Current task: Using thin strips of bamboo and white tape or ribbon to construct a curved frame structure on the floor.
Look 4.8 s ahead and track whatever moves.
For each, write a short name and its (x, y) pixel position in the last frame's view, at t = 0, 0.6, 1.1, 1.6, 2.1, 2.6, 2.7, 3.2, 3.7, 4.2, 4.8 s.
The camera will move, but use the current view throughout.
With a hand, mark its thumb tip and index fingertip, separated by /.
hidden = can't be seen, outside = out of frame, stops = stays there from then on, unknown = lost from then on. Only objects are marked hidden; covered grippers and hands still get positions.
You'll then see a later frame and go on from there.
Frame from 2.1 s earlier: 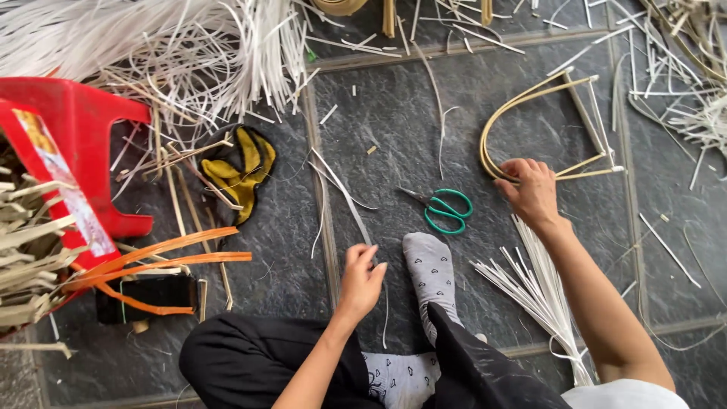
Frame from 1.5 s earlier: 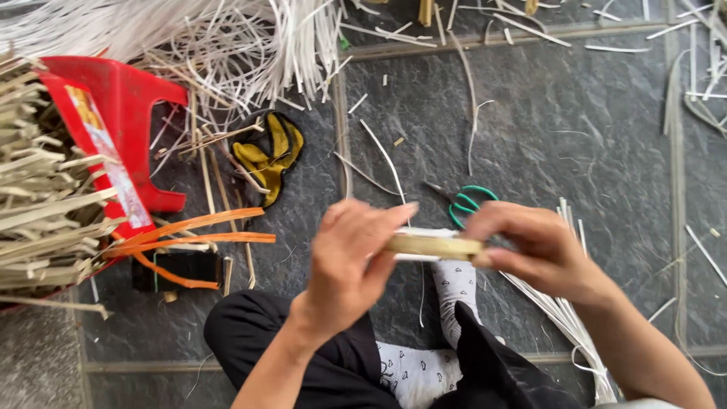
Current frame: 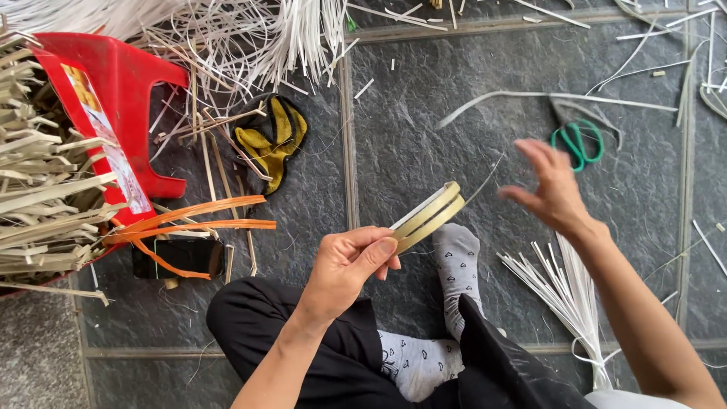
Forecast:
curved bamboo frame: (429, 218) (464, 236) (459, 244) (471, 247) (473, 245) (471, 255) (466, 257) (461, 262) (461, 265) (461, 271) (467, 264)
left hand: (392, 244)/(405, 241) (423, 245)/(433, 241) (417, 251)/(422, 252) (432, 261)/(441, 254) (432, 257)/(439, 252) (422, 258)/(432, 252) (424, 260)/(436, 255) (427, 263)/(434, 264) (442, 261)/(432, 269) (444, 265)/(422, 276) (435, 264)/(437, 272)
right hand: (505, 190)/(517, 143) (473, 215)/(477, 210) (467, 225)/(474, 213) (474, 264)/(482, 229) (563, 252)/(543, 256) (516, 258)/(513, 204) (496, 265)/(490, 212) (486, 278)/(473, 235) (472, 258)/(480, 261) (470, 261)/(492, 263) (473, 277)/(464, 244)

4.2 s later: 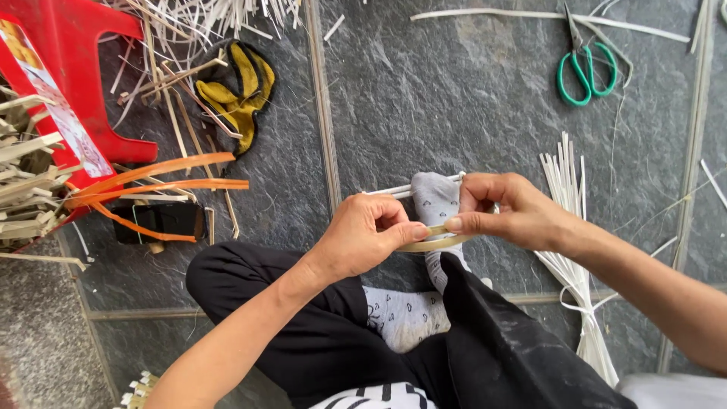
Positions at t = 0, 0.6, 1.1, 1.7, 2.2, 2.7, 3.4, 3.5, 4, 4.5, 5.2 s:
curved bamboo frame: (437, 236) (437, 226) (440, 228) (447, 221) (453, 221) (453, 222) (448, 219) (448, 219) (448, 219) (443, 218) (425, 224)
white binding strip: hidden hidden hidden hidden hidden (588, 226) (574, 229) (563, 230) (459, 265) (450, 266) (466, 279)
left hand: (424, 231)/(402, 243) (414, 230)/(417, 238) (423, 232)/(433, 240) (427, 227)/(433, 237) (428, 227)/(436, 234) (427, 227)/(436, 236) (424, 226)/(431, 234) (424, 223)/(430, 235) (426, 227)/(433, 181) (420, 224)/(427, 219) (421, 224)/(430, 221)
right hand: (453, 226)/(477, 227) (455, 242)/(445, 208) (451, 243)/(444, 213) (457, 199)/(453, 173) (513, 179)/(519, 164) (591, 166)/(594, 167) (565, 182)/(569, 186) (556, 188)/(556, 189) (435, 244)/(429, 238) (433, 244)/(427, 239) (433, 215)/(434, 211)

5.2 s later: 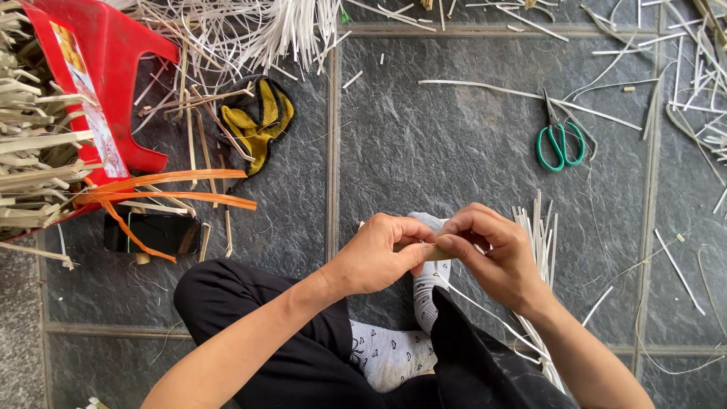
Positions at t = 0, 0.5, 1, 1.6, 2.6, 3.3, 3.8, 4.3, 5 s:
curved bamboo frame: (435, 250) (450, 244) (451, 244) (452, 251) (442, 253) (454, 252) (446, 247) (440, 254) (453, 258)
white binding strip: (471, 303) (489, 323) (495, 327) (402, 232) (452, 351) (409, 249) (410, 198) (414, 273) (430, 185)
left hand: (431, 249)/(438, 247) (442, 245)/(437, 262) (438, 246)/(441, 250) (437, 256)/(438, 235) (438, 250)/(440, 260) (439, 256)/(442, 248) (433, 244)/(423, 256) (432, 255)/(430, 270) (431, 252)/(429, 261)
right hand: (443, 241)/(444, 238) (453, 268)/(443, 258) (439, 286)/(456, 280) (423, 217)/(430, 229) (439, 280)/(456, 274) (427, 224)/(423, 227) (447, 260)/(449, 261) (431, 221)/(432, 221) (464, 187)/(466, 185)

